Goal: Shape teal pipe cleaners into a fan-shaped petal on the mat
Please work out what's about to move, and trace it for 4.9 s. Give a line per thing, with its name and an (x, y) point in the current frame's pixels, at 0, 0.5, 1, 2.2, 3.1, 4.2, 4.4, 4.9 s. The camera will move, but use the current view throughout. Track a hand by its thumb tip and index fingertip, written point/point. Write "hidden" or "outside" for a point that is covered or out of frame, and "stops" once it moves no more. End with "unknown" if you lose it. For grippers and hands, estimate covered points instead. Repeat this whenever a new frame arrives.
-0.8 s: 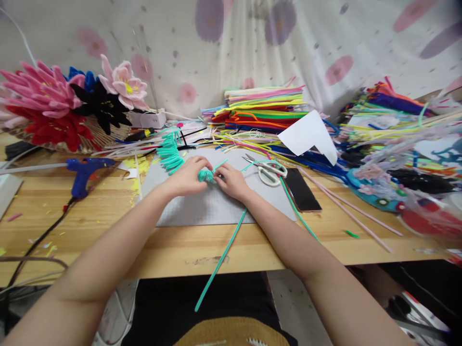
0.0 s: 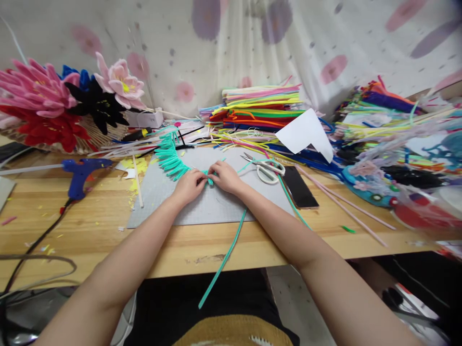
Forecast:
left hand: (207, 180)/(207, 182) (204, 180)/(206, 183) (204, 180)/(205, 183) (217, 174)/(219, 171) (212, 179)/(215, 177) (213, 181)/(214, 178) (211, 181)/(212, 178) (205, 179)/(205, 172)
right hand: (210, 174)/(209, 174) (175, 156)/(177, 154) (207, 186)/(206, 179) (220, 158)/(223, 157) (223, 175)/(223, 176) (218, 175)/(217, 177) (216, 175)/(215, 177) (214, 173)/(214, 175)

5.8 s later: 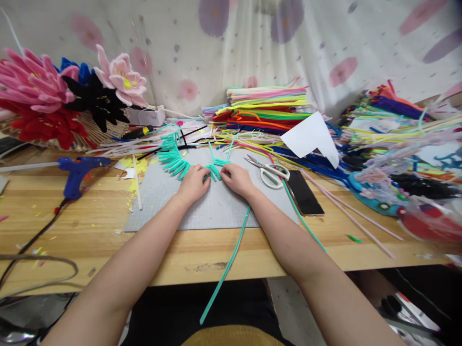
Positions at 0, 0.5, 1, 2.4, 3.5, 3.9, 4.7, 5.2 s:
left hand: (209, 177)/(212, 175) (210, 183)/(212, 178) (209, 183)/(212, 180) (209, 182)/(207, 181) (204, 183)/(205, 177) (205, 179)/(206, 176) (212, 186)/(211, 185) (213, 189)/(211, 188)

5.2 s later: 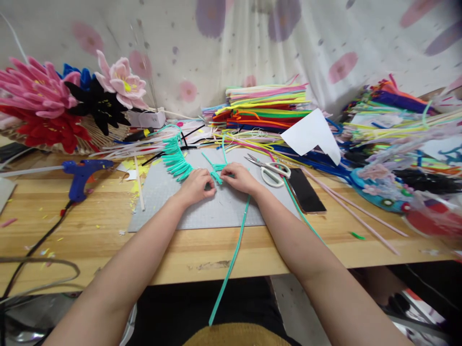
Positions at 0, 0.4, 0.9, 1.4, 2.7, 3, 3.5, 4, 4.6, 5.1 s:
left hand: (214, 189)/(212, 188) (210, 188)/(212, 188) (203, 185)/(209, 182) (202, 189)/(206, 188) (202, 190)/(198, 189) (203, 188)/(204, 187) (201, 185)/(200, 187) (174, 189)/(171, 192) (215, 186)/(209, 173) (215, 184)/(208, 173)
right hand: (221, 177)/(221, 179) (216, 180)/(216, 181) (211, 186)/(211, 186) (211, 185)/(212, 185) (206, 185)/(208, 187) (206, 184)/(208, 186) (200, 191)/(202, 184) (205, 186)/(205, 181) (217, 186)/(218, 171) (220, 183)/(224, 180)

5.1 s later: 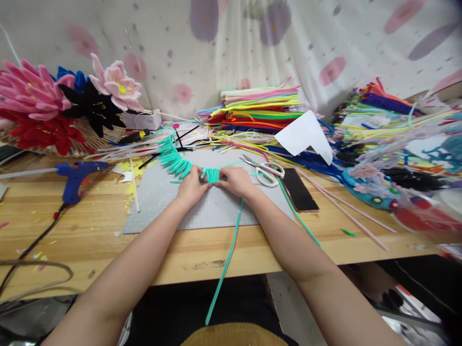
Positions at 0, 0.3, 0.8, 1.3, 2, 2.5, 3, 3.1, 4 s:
left hand: (210, 185)/(203, 174) (209, 183)/(202, 175) (209, 182)/(200, 174) (210, 180)/(199, 177) (212, 181)/(207, 180) (210, 179)/(205, 185) stops

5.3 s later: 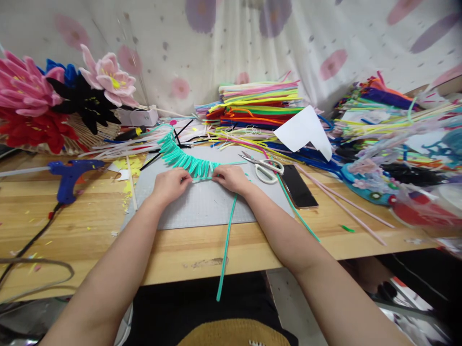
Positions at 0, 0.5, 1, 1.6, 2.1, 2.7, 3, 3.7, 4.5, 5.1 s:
left hand: (191, 179)/(191, 181) (196, 177)/(197, 176) (193, 176)/(193, 175) (216, 167)/(222, 163) (200, 179)/(204, 179) (198, 178)/(198, 177) (200, 177)/(202, 174) (200, 178)/(202, 175) (194, 186)/(198, 176) (194, 186)/(198, 177)
right hand: (214, 179)/(212, 179) (205, 175)/(200, 168) (201, 182)/(196, 173) (227, 152)/(227, 154) (216, 169)/(216, 172) (211, 179)/(208, 179) (212, 177)/(209, 177) (214, 175)/(210, 176) (206, 177)/(204, 178) (204, 178)/(202, 180)

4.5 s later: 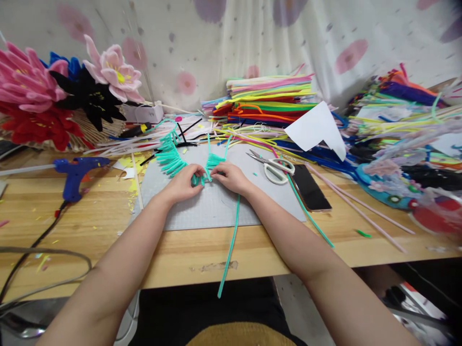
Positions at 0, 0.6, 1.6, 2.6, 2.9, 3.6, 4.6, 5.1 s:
left hand: (201, 185)/(205, 175) (201, 186)/(204, 176) (198, 187)/(197, 183) (197, 189)/(194, 183) (193, 188)/(193, 185) (194, 186)/(194, 188) (199, 188)/(196, 185) (191, 184)/(192, 177)
right hand: (213, 176)/(210, 177) (211, 177)/(209, 179) (206, 178)/(207, 179) (205, 178)/(206, 179) (204, 178)/(205, 179) (203, 179)/(205, 181) (203, 181)/(203, 183) (202, 184)/(202, 184)

